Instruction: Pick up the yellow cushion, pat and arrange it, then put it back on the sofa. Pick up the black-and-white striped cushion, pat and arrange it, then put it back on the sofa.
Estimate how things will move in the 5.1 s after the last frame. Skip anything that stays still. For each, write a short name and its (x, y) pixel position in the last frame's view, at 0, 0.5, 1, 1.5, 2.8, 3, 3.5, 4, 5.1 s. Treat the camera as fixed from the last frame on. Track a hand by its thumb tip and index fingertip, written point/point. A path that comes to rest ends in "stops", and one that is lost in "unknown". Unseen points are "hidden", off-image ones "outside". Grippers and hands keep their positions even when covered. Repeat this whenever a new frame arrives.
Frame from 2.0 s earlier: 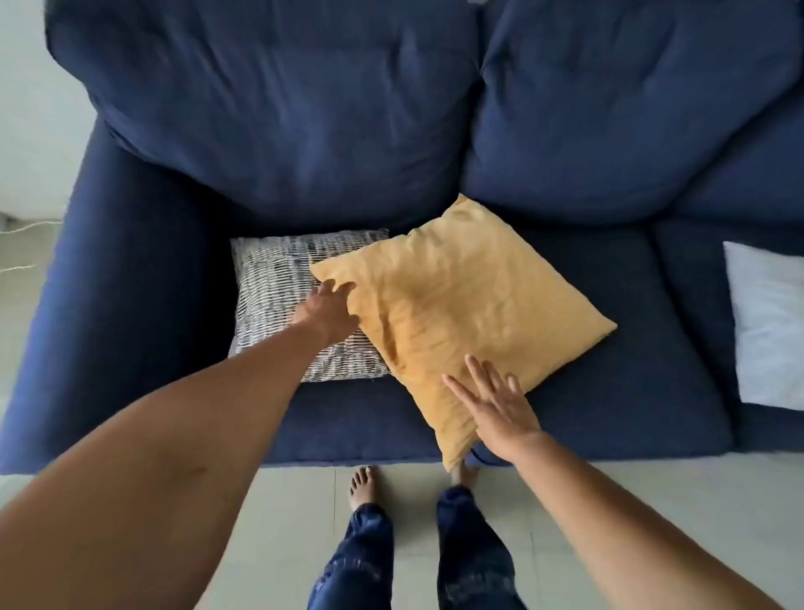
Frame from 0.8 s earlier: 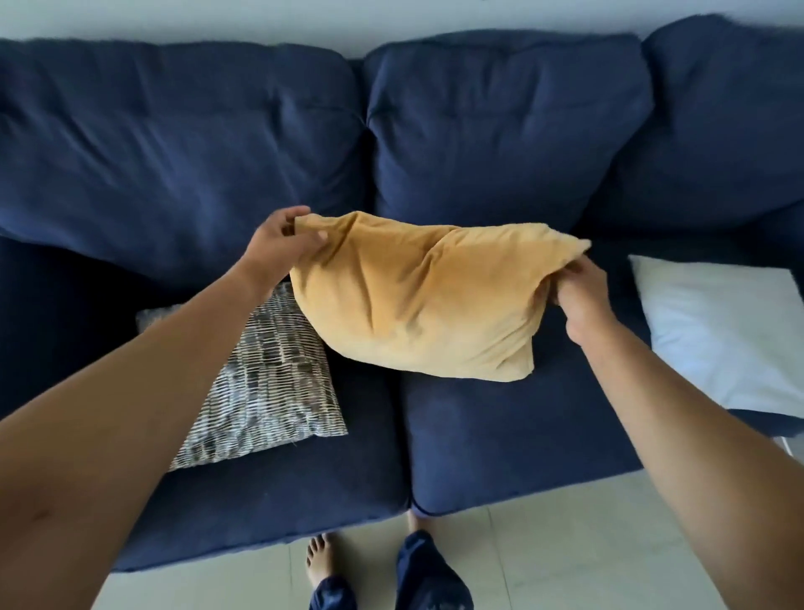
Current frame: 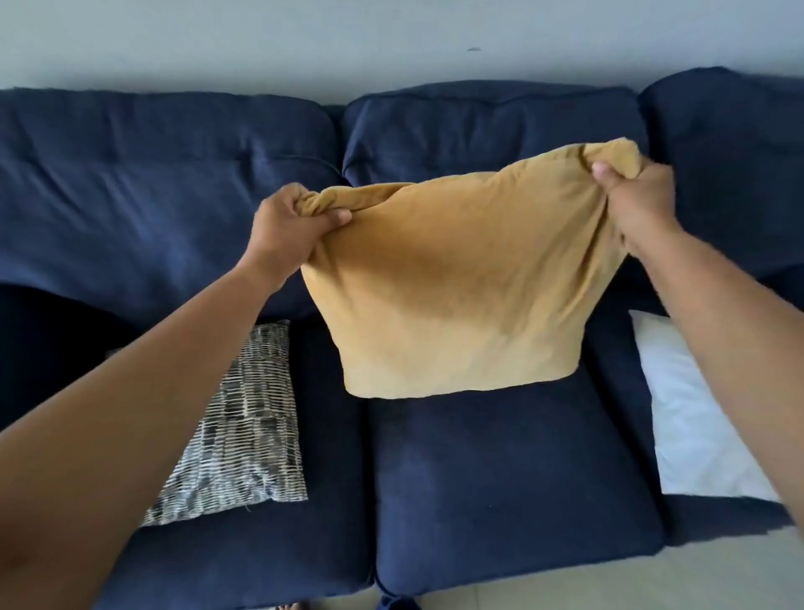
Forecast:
yellow cushion: (462, 283) (488, 278) (492, 272) (484, 277) stops
black-and-white striped cushion: (232, 428) (232, 428) (232, 428) (232, 428) (137, 357) (123, 316) (145, 326) (119, 327) (178, 375)
left hand: (348, 211)/(316, 214) (371, 209)/(389, 193) (376, 188)/(382, 172) (261, 243)/(266, 230) (67, 363)/(13, 334) (72, 330)/(13, 293) (81, 285)/(36, 272) (38, 288)/(37, 272) (449, 359)/(465, 345)
right hand: (593, 164)/(593, 166) (626, 184)/(622, 176) (633, 178)/(635, 175) (421, 231)/(413, 214) (186, 334)/(226, 302) (190, 304)/(236, 267) (217, 277)/(271, 249) (248, 268)/(254, 244) (613, 402)/(592, 377)

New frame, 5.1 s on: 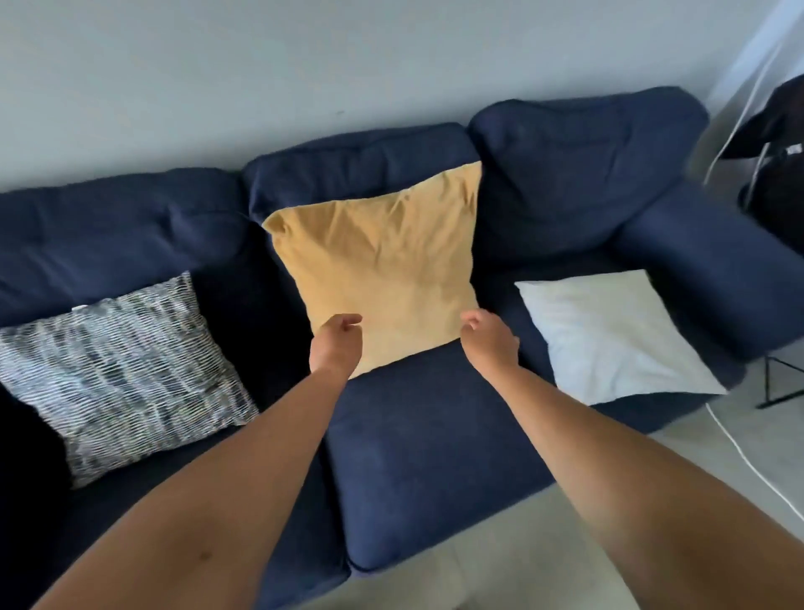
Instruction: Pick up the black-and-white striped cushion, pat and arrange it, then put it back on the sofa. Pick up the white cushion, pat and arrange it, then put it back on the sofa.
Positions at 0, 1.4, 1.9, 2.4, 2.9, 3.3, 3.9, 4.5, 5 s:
white cushion: (613, 337) (610, 337) (625, 270) (638, 197) (617, 204) (629, 200) (629, 185) (622, 195) (620, 198)
left hand: (351, 327)/(362, 315) (564, 295)/(530, 294) (587, 251)/(568, 251) (595, 166)/(580, 156) (574, 210)/(565, 205) (596, 183)/(587, 183) (541, 198)/(527, 212) (562, 175)/(565, 183) (548, 174)/(546, 177)
right hand: (472, 326)/(459, 316) (639, 291)/(662, 290) (654, 237)/(661, 224) (668, 168)/(670, 160) (658, 170)/(678, 144) (608, 174)/(609, 167) (657, 136)/(660, 135) (664, 154)/(663, 157) (658, 150)/(658, 151)

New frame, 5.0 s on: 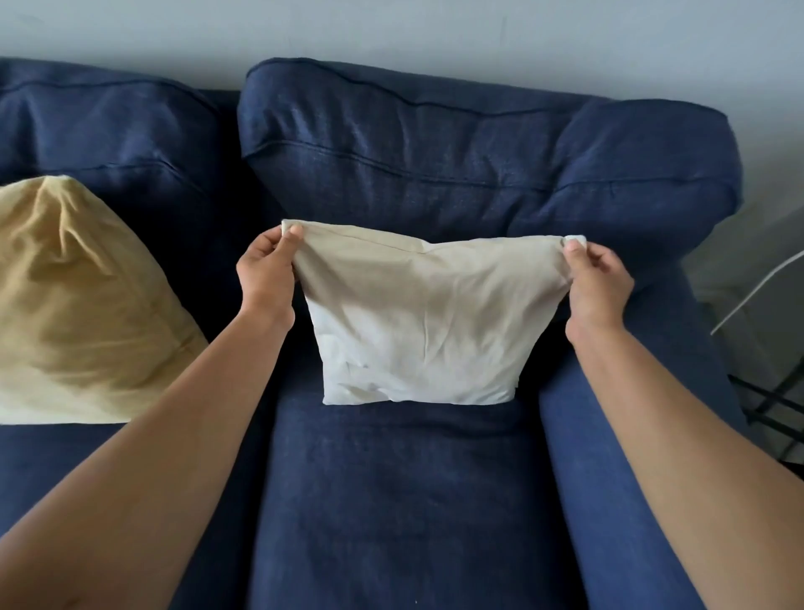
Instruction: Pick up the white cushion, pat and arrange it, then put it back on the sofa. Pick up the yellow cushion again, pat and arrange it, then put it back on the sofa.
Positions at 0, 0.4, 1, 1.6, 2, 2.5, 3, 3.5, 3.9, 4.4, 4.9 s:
yellow cushion: (65, 312) (65, 312) (65, 312) (65, 312) (65, 312) (65, 312) (65, 312) (65, 312) (65, 312) (40, 305) (19, 302)
white cushion: (427, 317) (428, 317) (437, 310) (436, 316) (432, 311) (428, 316) (430, 313) (435, 301) stops
left hand: (297, 227)/(300, 231) (322, 226)/(284, 198) (392, 286)/(375, 242) (388, 287)/(377, 239) (366, 267)/(353, 226) (304, 216)/(313, 213) (408, 280)/(398, 224) (325, 272)/(319, 232) outside outside outside
right hand: (571, 239)/(572, 242) (569, 235)/(597, 214) (491, 275)/(520, 235) (511, 280)/(541, 240) (518, 264)/(537, 229) (569, 232)/(560, 232) (470, 268)/(475, 225) (468, 273)/(481, 239) (189, 280)/(197, 252) (59, 223)/(105, 227) (82, 215)/(99, 233)

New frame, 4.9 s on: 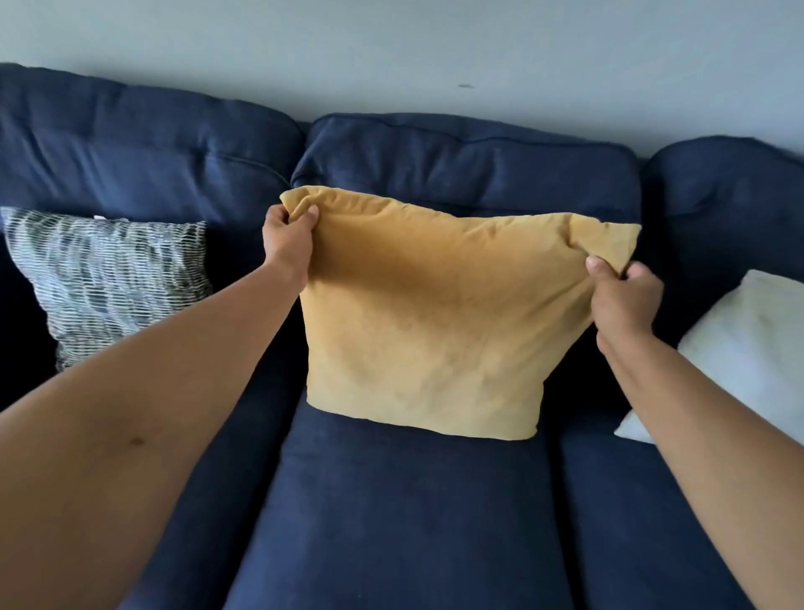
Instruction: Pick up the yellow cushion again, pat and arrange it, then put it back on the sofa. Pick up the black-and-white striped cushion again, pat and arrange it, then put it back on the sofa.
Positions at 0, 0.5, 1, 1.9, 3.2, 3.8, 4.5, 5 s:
yellow cushion: (440, 317) (442, 306) (438, 313) (444, 317) (437, 312) (391, 305) stops
black-and-white striped cushion: (111, 283) (111, 283) (111, 283) (111, 283) (111, 283) (111, 283) (109, 288) (81, 264)
left hand: (313, 204)/(306, 207) (314, 206)/(297, 206) (296, 191)/(288, 190) (415, 257)/(409, 225) (355, 222)/(353, 191) (8, 229)/outside (37, 228)/(38, 229) (10, 185)/(7, 181)
right hand: (594, 255)/(598, 272) (603, 250)/(606, 272) (609, 264)/(608, 281) (501, 265)/(507, 231) (482, 242)/(508, 222) (166, 245)/(185, 243) (155, 234)/(189, 207) (71, 195)/(78, 185)

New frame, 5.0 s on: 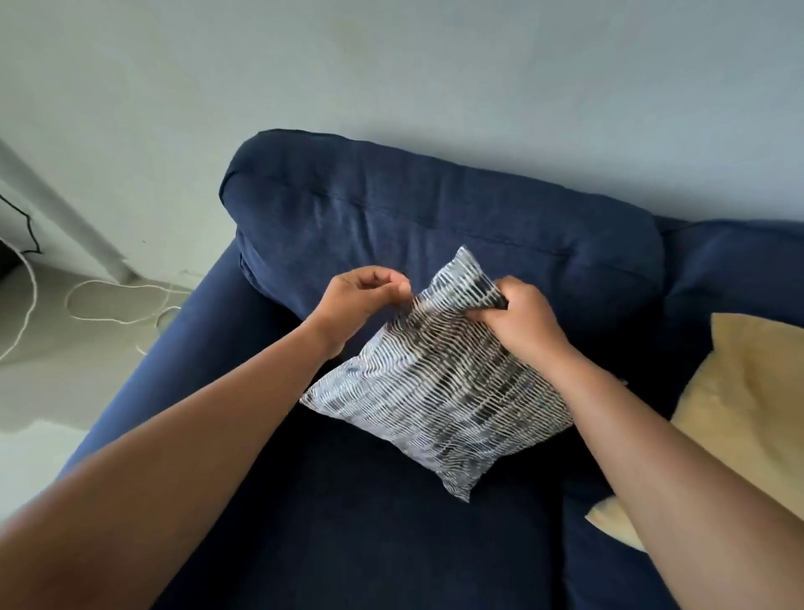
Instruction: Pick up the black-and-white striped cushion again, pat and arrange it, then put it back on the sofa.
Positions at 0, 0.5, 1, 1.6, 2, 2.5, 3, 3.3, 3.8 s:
black-and-white striped cushion: (446, 377) (457, 356) (414, 383) (415, 366) (425, 372) (432, 369) (444, 364) stops
left hand: (407, 292)/(405, 287) (337, 306)/(351, 314) (343, 312)/(342, 316) (338, 274)/(338, 283) (339, 271)/(342, 283) (434, 361)/(435, 317) (437, 349)/(435, 305) (391, 300)/(380, 266) (420, 331)/(409, 289)
right hand: (463, 305)/(472, 295) (558, 307)/(559, 300) (528, 356)/(532, 352) (558, 332)/(550, 339) (560, 335)/(555, 345) (455, 354)/(461, 316) (503, 342)/(525, 306) (531, 338)/(550, 307) (510, 359)/(539, 322)

